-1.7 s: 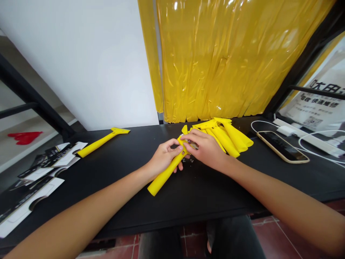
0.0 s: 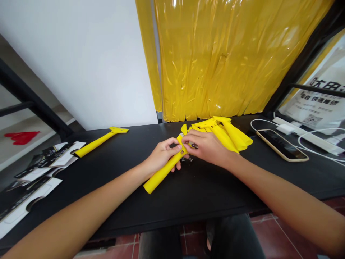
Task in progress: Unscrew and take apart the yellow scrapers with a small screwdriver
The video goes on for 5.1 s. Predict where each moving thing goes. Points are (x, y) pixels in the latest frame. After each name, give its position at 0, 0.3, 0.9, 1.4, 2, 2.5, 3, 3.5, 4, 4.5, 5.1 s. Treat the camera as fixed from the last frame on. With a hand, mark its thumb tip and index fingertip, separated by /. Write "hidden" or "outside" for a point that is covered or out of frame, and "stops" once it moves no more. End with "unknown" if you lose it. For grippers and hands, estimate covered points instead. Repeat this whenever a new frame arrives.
yellow plastic scraper: (165, 169) (164, 165) (154, 153) (164, 150) (183, 148) (194, 131) (204, 129) (200, 137) (204, 139) (206, 139) (203, 130)
left hand: (185, 145)/(183, 147) (185, 149)/(186, 152) (170, 136)/(169, 137) (169, 130)/(168, 127) (175, 138)/(171, 131) (157, 131)/(161, 127) (168, 134)/(169, 136) (176, 133)/(177, 125) (178, 140)/(177, 144) (179, 144)/(180, 145) (173, 133)/(176, 133)
right hand: (186, 145)/(184, 145) (188, 149)/(185, 149) (186, 148)/(185, 150) (177, 147)/(180, 146) (181, 154)/(176, 144) (195, 135)/(190, 130) (203, 132)/(199, 135) (201, 139)/(199, 143) (205, 138)/(195, 144) (208, 135)/(196, 145) (208, 127)/(193, 136)

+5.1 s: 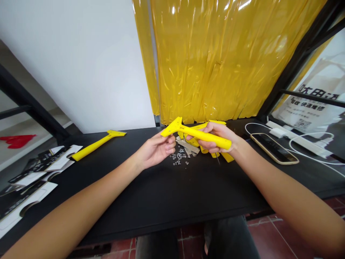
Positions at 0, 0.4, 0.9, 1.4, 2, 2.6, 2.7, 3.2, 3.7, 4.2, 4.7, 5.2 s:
yellow plastic scraper: (198, 135) (204, 113) (217, 128) (219, 128) hidden hidden hidden (225, 135) stops
yellow plastic scraper: (98, 145) (98, 145) (98, 145) (98, 145) (98, 145) (123, 141) (133, 142) (152, 160) (151, 150) (151, 149) (151, 151) (147, 158)
small screwdriver: hidden hidden hidden hidden hidden (203, 119) (206, 119) (192, 134) (194, 132) (190, 134) (189, 135) (186, 139)
small yellow clamp plate: (146, 152) (146, 152) (146, 152) (150, 144) (188, 131) hidden hidden hidden hidden hidden hidden hidden
metal scraper blade: hidden hidden hidden hidden hidden hidden hidden (171, 139) (157, 126) stops
left hand: (170, 137)/(173, 138) (176, 144)/(174, 149) (160, 138)/(159, 136) (150, 147)/(149, 148) (179, 133)/(186, 128) (143, 130)/(143, 131) (147, 125)/(147, 130) (169, 141)/(170, 141) (155, 129)/(157, 129) (161, 138)/(147, 122) (160, 131)/(158, 135) (165, 137)/(159, 142)
right hand: (203, 132)/(189, 140) (208, 124)/(204, 118) (217, 133)/(221, 126) (213, 131)/(220, 126) (210, 117)/(210, 112) (199, 122)/(195, 121) (200, 122)/(197, 122) (189, 134)/(186, 136) (190, 134)/(186, 133) (188, 138)/(183, 135) (188, 138)/(181, 134) (185, 141)/(178, 141)

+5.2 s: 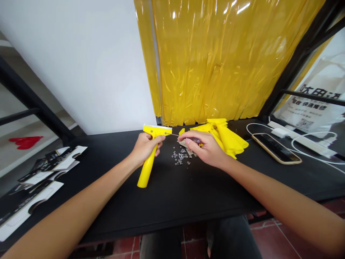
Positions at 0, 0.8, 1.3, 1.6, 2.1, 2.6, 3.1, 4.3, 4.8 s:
yellow plastic scraper: (150, 156) (150, 159) (155, 162) (156, 161) (155, 162) (152, 163) (154, 165) (153, 167) (153, 168)
small screwdriver: (187, 138) (186, 137) (184, 145) (186, 144) (186, 145) (187, 142) stops
metal scraper blade: (158, 127) (160, 129) (163, 136) (164, 136) (166, 137) (166, 137) (169, 140) stops
left hand: (167, 137)/(161, 142) (167, 139)/(159, 145) (167, 144)/(162, 151) (168, 144)/(163, 151) (170, 145)/(164, 152) (170, 144)/(165, 151) (174, 147)/(167, 155) (173, 143)/(168, 154) (172, 143)/(168, 153)
right hand: (187, 141)/(179, 140) (186, 139)/(180, 138) (183, 145)/(189, 151) (185, 145)/(189, 146) (185, 143)/(182, 140) (185, 143)/(178, 133) (187, 140)/(181, 130) (187, 142)/(181, 139) (186, 141)/(180, 134)

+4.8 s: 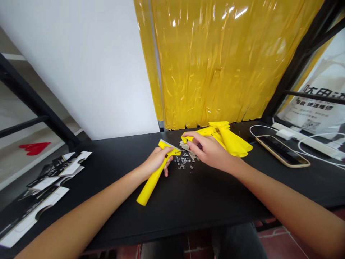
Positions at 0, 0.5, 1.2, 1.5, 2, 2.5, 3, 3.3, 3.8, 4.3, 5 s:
yellow plastic scraper: (156, 173) (157, 177) (159, 175) (161, 175) (162, 177) (163, 177) (159, 179) (155, 173) (158, 171) (162, 178) (165, 173)
small screwdriver: (191, 145) (194, 148) (195, 147) (194, 144) (193, 145) (192, 148) (185, 153) (174, 149) (177, 143) (182, 144) (182, 137)
metal scraper blade: (171, 145) (174, 147) (175, 146) (180, 149) (183, 151) (184, 151) (183, 151) (182, 151) (181, 151) (184, 154) (188, 151)
left hand: (175, 147)/(171, 158) (178, 150)/(173, 161) (178, 154)/(177, 163) (176, 152)/(179, 159) (180, 157)/(181, 155) (180, 160)/(181, 156) (181, 162)/(180, 164) (176, 160)/(176, 161) (172, 143)/(175, 160) (174, 144)/(180, 163) (182, 154)/(180, 153)
right hand: (189, 145)/(183, 138) (192, 145)/(184, 140) (192, 144)/(185, 139) (192, 141)/(193, 144) (191, 143)/(192, 145) (190, 146)/(187, 145) (186, 158)/(176, 151) (178, 152)/(167, 149) (175, 140)/(170, 134) (179, 140)/(176, 141) (178, 136)/(178, 133)

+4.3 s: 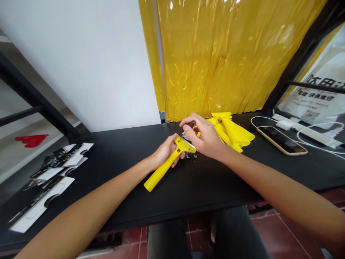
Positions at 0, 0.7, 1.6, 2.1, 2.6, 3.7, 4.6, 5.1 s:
yellow plastic scraper: (167, 165) (170, 161) (170, 162) (169, 163) (169, 163) (161, 148) stops
small screwdriver: (188, 131) (188, 124) (187, 122) (187, 124) (189, 123) hidden hidden hidden
metal scraper blade: (188, 142) (192, 140) (192, 141) (192, 142) (192, 141) hidden (187, 134) (193, 142)
left hand: (178, 133)/(185, 151) (186, 143)/(184, 142) (187, 144)/(186, 143) (187, 145)/(186, 143) (188, 144)/(186, 143) (178, 137)/(178, 133) (175, 144)/(178, 139) (175, 145)/(178, 140)
right hand: (185, 128)/(182, 128) (185, 123)/(183, 120) (187, 121)/(183, 116) (188, 120)/(185, 119) (189, 118)/(183, 118) (186, 126)/(183, 116) (191, 148)/(181, 123) (196, 145)/(187, 130)

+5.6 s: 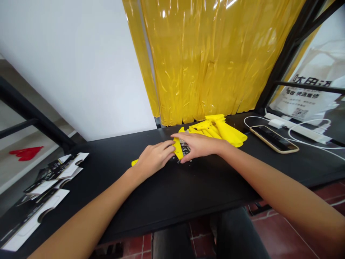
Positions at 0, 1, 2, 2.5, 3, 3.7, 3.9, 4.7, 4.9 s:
yellow plastic scraper: (158, 155) (158, 154) (159, 155) (159, 154) (146, 155) (115, 136) (114, 135) (157, 148) (161, 148)
small screwdriver: hidden hidden hidden hidden (196, 112) (133, 161) (114, 170) (118, 162) (118, 162)
small yellow clamp plate: (178, 147) (187, 128) (193, 135) hidden hidden hidden hidden hidden hidden
left hand: (174, 154)/(174, 151) (167, 152)/(174, 152) (171, 153)/(175, 152) (170, 153)/(174, 151) (156, 140)/(152, 132) (122, 119)/(124, 116) (119, 116)/(122, 115) (169, 147)/(175, 145) (172, 146)/(168, 134)
right hand: (182, 164)/(170, 136) (189, 140)/(182, 120) (198, 140)/(192, 131) (184, 143)/(181, 137) (192, 116)/(188, 115) (133, 167)/(127, 172) (116, 174)/(109, 176) (170, 138)/(168, 147) (170, 143)/(170, 148)

